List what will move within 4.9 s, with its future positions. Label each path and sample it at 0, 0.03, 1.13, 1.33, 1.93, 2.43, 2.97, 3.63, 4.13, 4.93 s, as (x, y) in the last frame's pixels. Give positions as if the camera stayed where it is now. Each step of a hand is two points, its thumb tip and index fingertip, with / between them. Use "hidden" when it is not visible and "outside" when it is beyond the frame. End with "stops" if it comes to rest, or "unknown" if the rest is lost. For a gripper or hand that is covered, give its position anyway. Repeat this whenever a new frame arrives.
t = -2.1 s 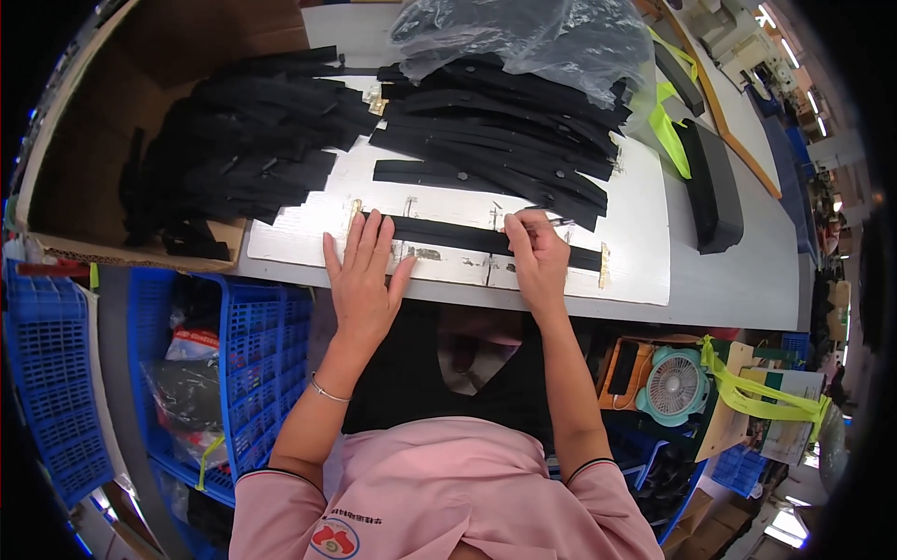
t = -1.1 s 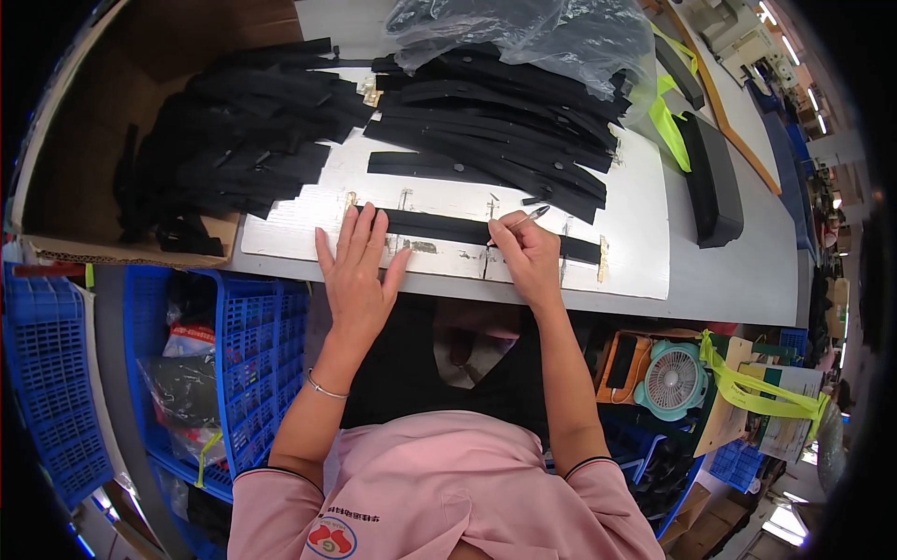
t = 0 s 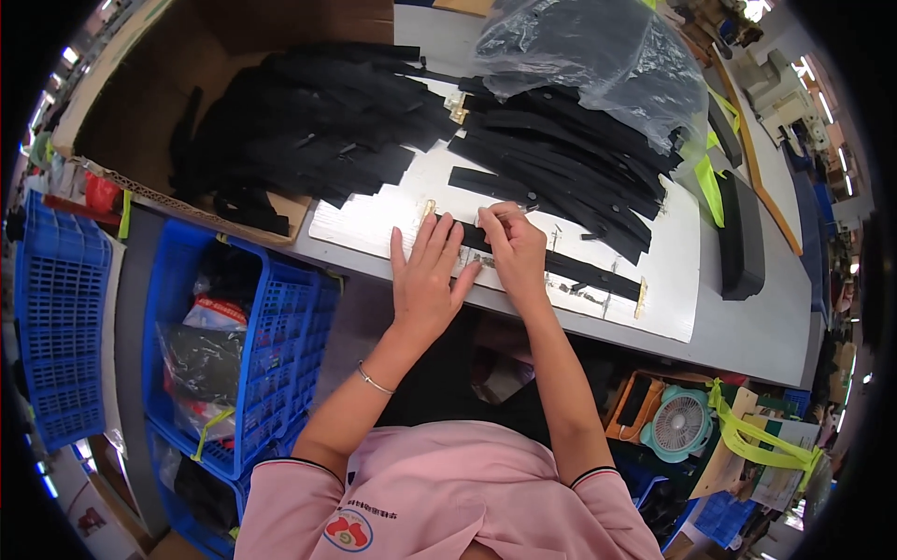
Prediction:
pen: (516, 213) (513, 213) (506, 237) (556, 309) (566, 254) (544, 327) (612, 338) (572, 264) (514, 237) (501, 244)
black zipper: (547, 260) (547, 260) (547, 260) (534, 257) (543, 207) (543, 217) stops
black zipper: hidden hidden hidden hidden (296, 179) (469, 241) (536, 262) stops
left hand: (472, 266)/(457, 228) (472, 267)/(457, 228) (472, 266)/(458, 227) (470, 268)/(455, 228) (337, 195)/(342, 173) (535, 288)/(552, 264) (498, 289)/(501, 245) (473, 276)/(465, 235) (477, 276)/(460, 230) (475, 276)/(458, 231)
right hand: (480, 214)/(480, 221) (480, 214)/(481, 221) (483, 238)/(482, 234) (543, 275)/(548, 253) (567, 240)/(573, 211) (539, 305)/(557, 278) (610, 318)/(624, 297) (544, 249)/(533, 242) (485, 227)/(482, 224) (477, 242)/(475, 240)

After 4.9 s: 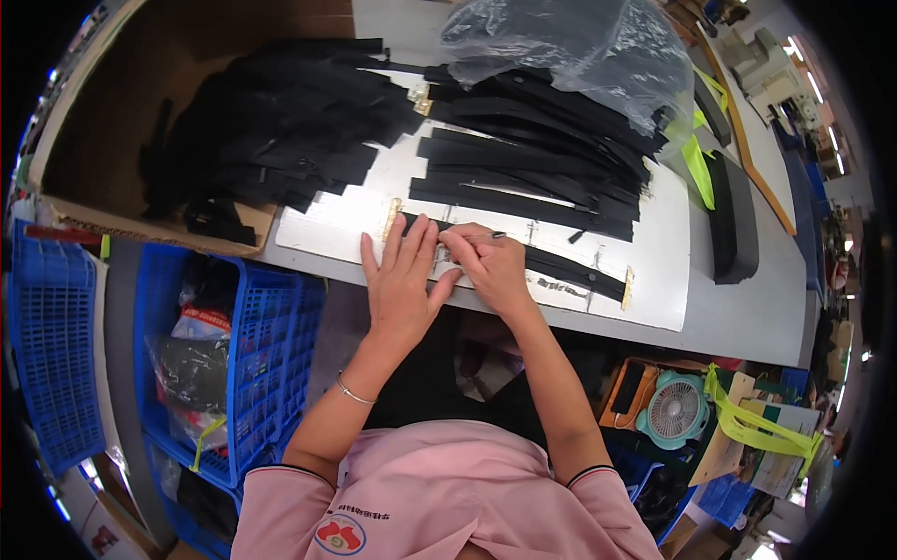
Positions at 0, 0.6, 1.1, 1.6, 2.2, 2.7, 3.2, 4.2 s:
pen: (476, 239) (569, 249) (561, 253) (551, 258) (602, 337) (589, 331) (627, 284) (608, 281)
black zipper: (516, 255) (516, 255) (516, 255) (516, 255) (518, 256) (519, 257) (526, 190) (526, 190)
left hand: (451, 274)/(431, 228) (464, 275)/(448, 226) (510, 294)/(512, 255) unknown
right hand: (451, 238)/(449, 237) (546, 238)/(536, 247) (539, 239)/(530, 245) (528, 249)/(522, 256) (597, 303)/(614, 286) (585, 302)/(607, 284) (608, 267)/(604, 261) (594, 270)/(588, 275)

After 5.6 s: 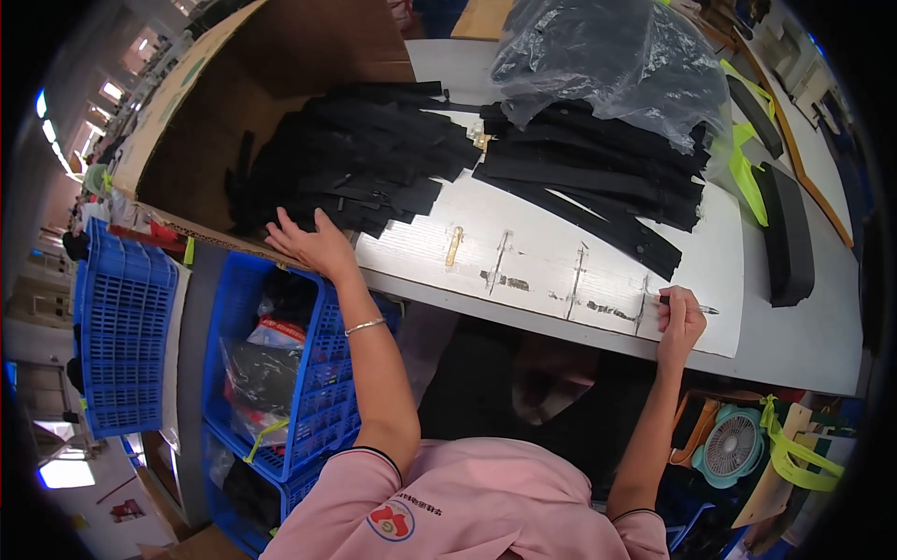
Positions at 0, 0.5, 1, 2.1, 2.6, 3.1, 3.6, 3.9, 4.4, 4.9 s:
pen: (690, 305) (686, 308) (687, 305) (690, 305) (687, 306) (664, 345) (661, 358) (662, 352) (667, 352) (632, 299)
black zipper: hidden hidden hidden (364, 224) (366, 215) (540, 283) (556, 275) (555, 276) (568, 276) (569, 279)
left hand: (319, 210)/(282, 206) (320, 227)/(289, 211) (332, 222)/(312, 198) (389, 200)/(381, 173) (411, 198)/(422, 183) (606, 299)/(614, 283) (501, 259)/(501, 231) (438, 246)/(438, 220) (489, 290)/(485, 251) (488, 288)/(483, 253)
right hand: (676, 290)/(662, 294) (675, 292)/(660, 296) (675, 288)/(661, 293) (676, 289)/(662, 291) (672, 289)/(660, 290) (651, 307)/(659, 288) (661, 333)/(669, 313) (660, 330)/(668, 309) (664, 331)/(672, 309) (613, 281)/(599, 267)

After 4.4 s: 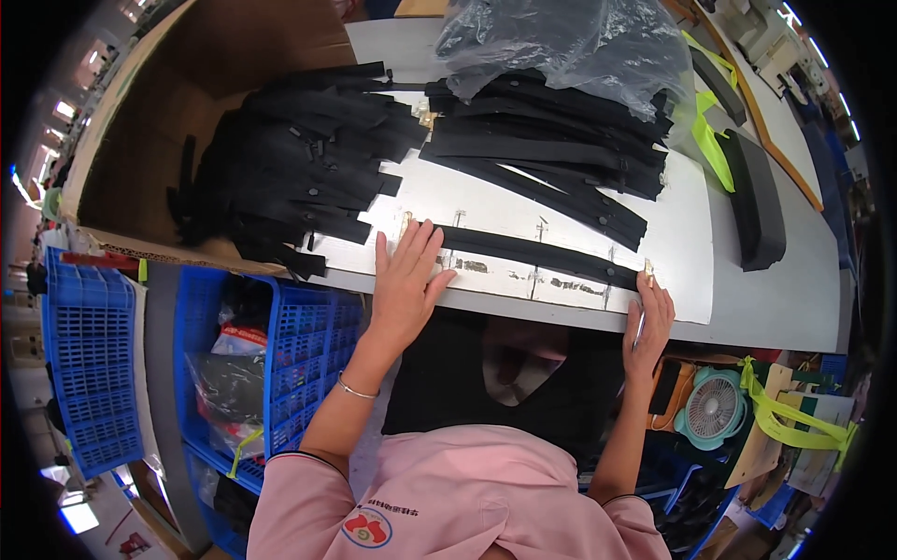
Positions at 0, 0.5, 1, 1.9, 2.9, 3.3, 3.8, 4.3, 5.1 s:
pen: (641, 322) (599, 271) (500, 229) (486, 240) (575, 250) (568, 257) (600, 265) (644, 265) (631, 264)
left hand: (447, 274)/(440, 234) (446, 272)/(437, 236) (454, 273)/(443, 238) (451, 273)/(440, 238) (505, 271)/(506, 242) (524, 264)/(525, 255) (520, 264)/(521, 255) (546, 264)/(548, 250) (593, 272)/(596, 261)
right hand: (635, 300)/(641, 278) (578, 254)/(562, 241) (470, 226)/(471, 227) (460, 242)/(463, 246) (549, 239)/(546, 246) (545, 247)/(542, 256) (577, 253)/(561, 265) (627, 250)/(612, 258) (618, 250)/(609, 257)

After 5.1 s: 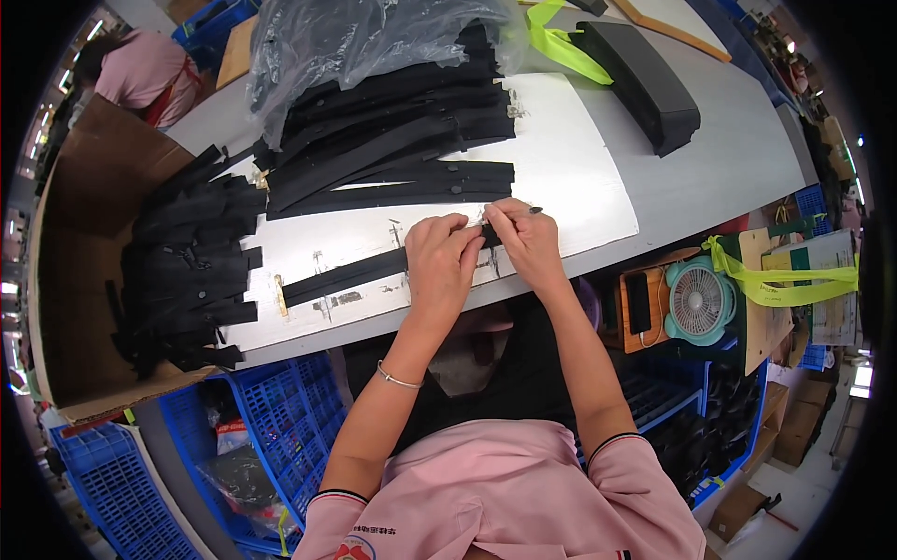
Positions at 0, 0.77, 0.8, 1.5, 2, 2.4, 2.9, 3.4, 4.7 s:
pen: (516, 214) (513, 223) (512, 223) (550, 215) (539, 211) (525, 223) (518, 290) (547, 281) (356, 257)
black zipper: (401, 260) (401, 260) (401, 260) (395, 214) stops
black zipper: hidden hidden hidden hidden hidden (316, 303) (391, 264) (403, 261) (399, 264)
left hand: (477, 243)/(475, 230) (475, 245)/(473, 230) (476, 245)/(474, 230) (408, 235)/(410, 206) (226, 320)/(226, 302) (394, 270)/(398, 253) (417, 267)/(413, 238) (345, 309)/(324, 282) unknown
right hand: (492, 209)/(491, 219) (490, 225)/(491, 237) (490, 225)/(492, 237) (519, 205)/(507, 218) (503, 203)/(494, 205) (499, 203)/(502, 177) (508, 263)/(513, 235) (541, 248)/(535, 229) (329, 267)/(335, 262)

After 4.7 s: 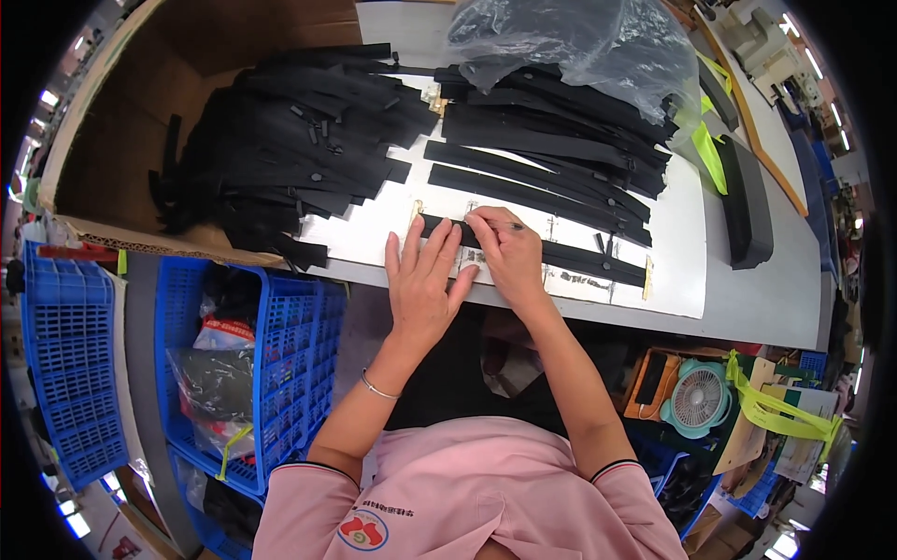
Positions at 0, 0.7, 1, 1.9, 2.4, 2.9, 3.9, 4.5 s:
pen: (500, 225) (500, 234) (586, 243) (571, 248) (635, 268) (641, 262) (628, 266) (658, 277)
black zipper: (538, 252) (538, 252) (538, 252) (538, 252) (538, 252) (538, 252) (538, 252) (535, 223)
right hand: (472, 220)/(473, 218) (476, 234)/(471, 240) (563, 230)/(553, 239) (546, 241)/(544, 251) (613, 251)/(596, 263) (625, 249)/(611, 255) (613, 257)/(606, 266) (639, 259)/(623, 269)

